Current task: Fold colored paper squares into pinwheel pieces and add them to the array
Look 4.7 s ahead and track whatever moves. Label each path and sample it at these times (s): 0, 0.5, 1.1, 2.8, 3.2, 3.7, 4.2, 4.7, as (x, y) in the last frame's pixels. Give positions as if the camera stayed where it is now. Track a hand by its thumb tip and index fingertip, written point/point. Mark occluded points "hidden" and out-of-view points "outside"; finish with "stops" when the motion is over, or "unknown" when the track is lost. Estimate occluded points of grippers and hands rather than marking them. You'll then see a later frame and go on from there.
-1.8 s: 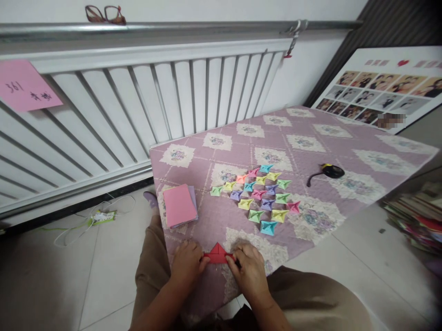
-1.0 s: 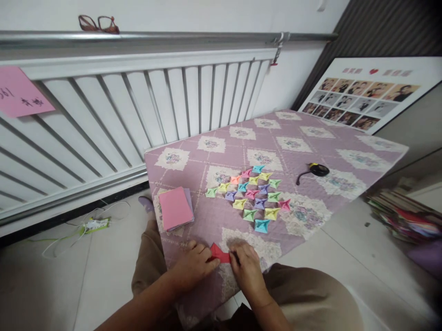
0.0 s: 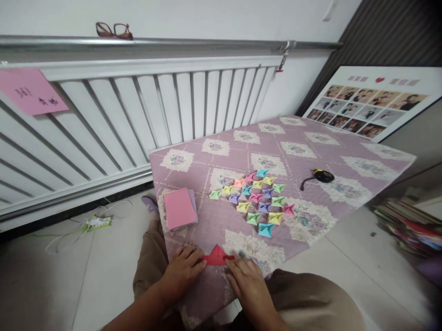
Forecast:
red folded paper: (218, 257) (217, 256) (218, 254) (227, 263) (227, 269) (227, 282) (229, 279) (230, 283)
left hand: (200, 267)/(205, 263) (213, 268)/(211, 262) (213, 266)/(212, 261) (228, 269)/(229, 265) (230, 276)/(228, 271) (235, 284)/(236, 283) (234, 279)/(237, 285) (230, 271)/(234, 288)
right hand: (232, 272)/(224, 260) (224, 260)/(224, 263) (226, 260)/(224, 262) (230, 268)/(228, 276) (232, 271)/(232, 283) (238, 275)/(238, 290) (240, 282)/(237, 273) (239, 283)/(235, 278)

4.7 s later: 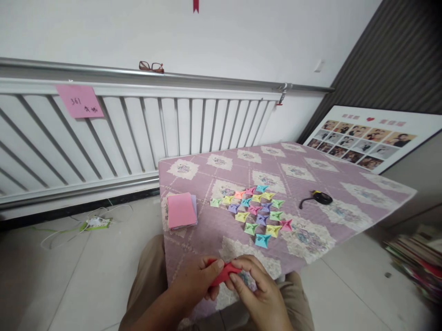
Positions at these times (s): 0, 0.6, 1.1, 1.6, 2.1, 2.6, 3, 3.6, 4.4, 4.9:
red folded paper: (224, 271) (224, 272) (223, 274) (224, 266) (223, 267) (222, 269) (222, 279) (217, 275) (224, 285) (219, 276)
left hand: (225, 258)/(227, 279) (223, 258)/(223, 282) (224, 261)/(227, 287) (226, 266)/(227, 279) (225, 270)/(225, 272) (220, 269)/(219, 275) (216, 280)/(218, 285) (216, 277)/(213, 284) (216, 285)/(219, 288) (218, 279)/(220, 280)
right hand: (232, 272)/(229, 267) (232, 278)/(230, 286) (230, 271)/(233, 288) (232, 264)/(233, 256) (232, 263)/(234, 279) (228, 265)/(231, 278) (222, 267)/(227, 282) (222, 274)/(231, 286) (228, 279)/(228, 290) (226, 272)/(232, 285)

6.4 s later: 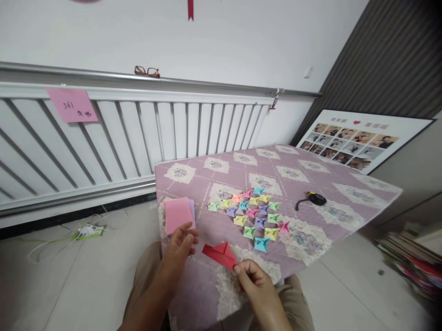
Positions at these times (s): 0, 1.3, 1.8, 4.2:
red folded paper: (220, 255) (226, 274) (228, 288) (226, 281)
left hand: (194, 236)/(194, 227) (221, 274)/(218, 281) (222, 269)/(219, 275) (221, 276)/(221, 284)
right hand: (233, 266)/(237, 278) (228, 261)/(228, 275) (226, 268)/(227, 281) (229, 273)/(226, 278)

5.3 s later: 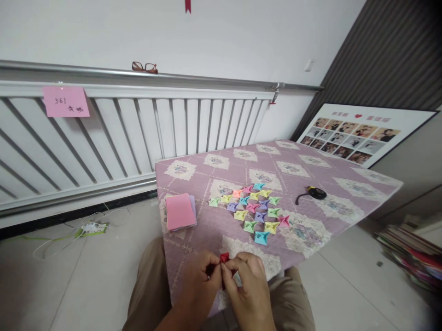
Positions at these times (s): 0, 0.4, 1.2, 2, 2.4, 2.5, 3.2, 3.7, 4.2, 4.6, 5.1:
red folded paper: (224, 263) (223, 260) (223, 260) (226, 276) (227, 278) (227, 278) (226, 280) (223, 277) (221, 276) (221, 284) (221, 284)
left hand: (219, 264)/(221, 273) (217, 264)/(221, 272) (219, 264)/(222, 270) (222, 267)/(222, 276) (221, 270)/(222, 275) (222, 271)/(222, 275) (220, 260)/(218, 266) (220, 255)/(223, 257) (220, 261)/(218, 270) (219, 267)/(216, 273) (217, 269)/(217, 276)

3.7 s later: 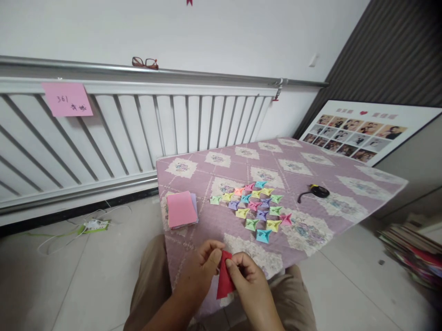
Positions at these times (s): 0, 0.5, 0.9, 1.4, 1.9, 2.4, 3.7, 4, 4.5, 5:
red folded paper: (224, 275) (223, 274) (222, 282) (223, 282) (224, 284) (225, 285) (221, 286) (220, 288) (226, 287) (222, 291)
left hand: (222, 253)/(224, 255) (221, 259)/(220, 267) (221, 265)/(218, 271) (219, 267)/(218, 274) (220, 267)/(220, 276) (221, 270)/(221, 278) (223, 264)/(218, 278) (225, 264)/(219, 279) (221, 269)/(219, 275) (222, 262)/(221, 269)
right hand: (226, 256)/(228, 270) (231, 255)/(230, 270) (228, 261)/(225, 266) (227, 262)/(225, 270) (227, 261)/(226, 270) (228, 263)/(228, 271) (228, 261)/(227, 270) (226, 261)/(227, 272) (227, 260)/(228, 271) (224, 267)/(231, 280)

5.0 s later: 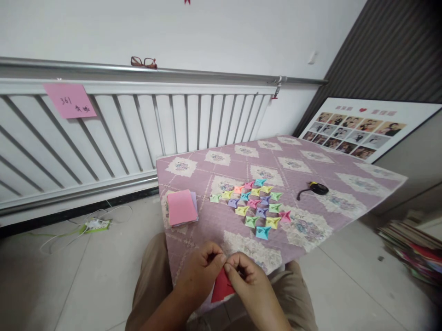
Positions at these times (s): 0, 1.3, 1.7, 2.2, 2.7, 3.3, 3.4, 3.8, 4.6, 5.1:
red folded paper: (222, 285) (222, 257) (218, 257) (224, 269) (225, 272) (223, 271) (222, 272) (221, 270) (226, 274) (232, 276)
left hand: (222, 257)/(221, 264) (217, 250)/(215, 254) (215, 247)/(212, 252) (222, 256)/(218, 264) (222, 255)/(219, 266) (220, 254)/(220, 267) (220, 254)/(220, 267) (218, 252)/(221, 259) (214, 269)/(229, 259) (218, 273)/(232, 272)
right hand: (224, 262)/(231, 275) (237, 254)/(240, 261) (231, 261)/(236, 269) (227, 259)/(231, 269) (227, 263)/(230, 271) (224, 264)/(230, 272) (226, 270)/(232, 275) (234, 277)/(230, 283) (235, 271)/(226, 280) (238, 272)/(228, 280)

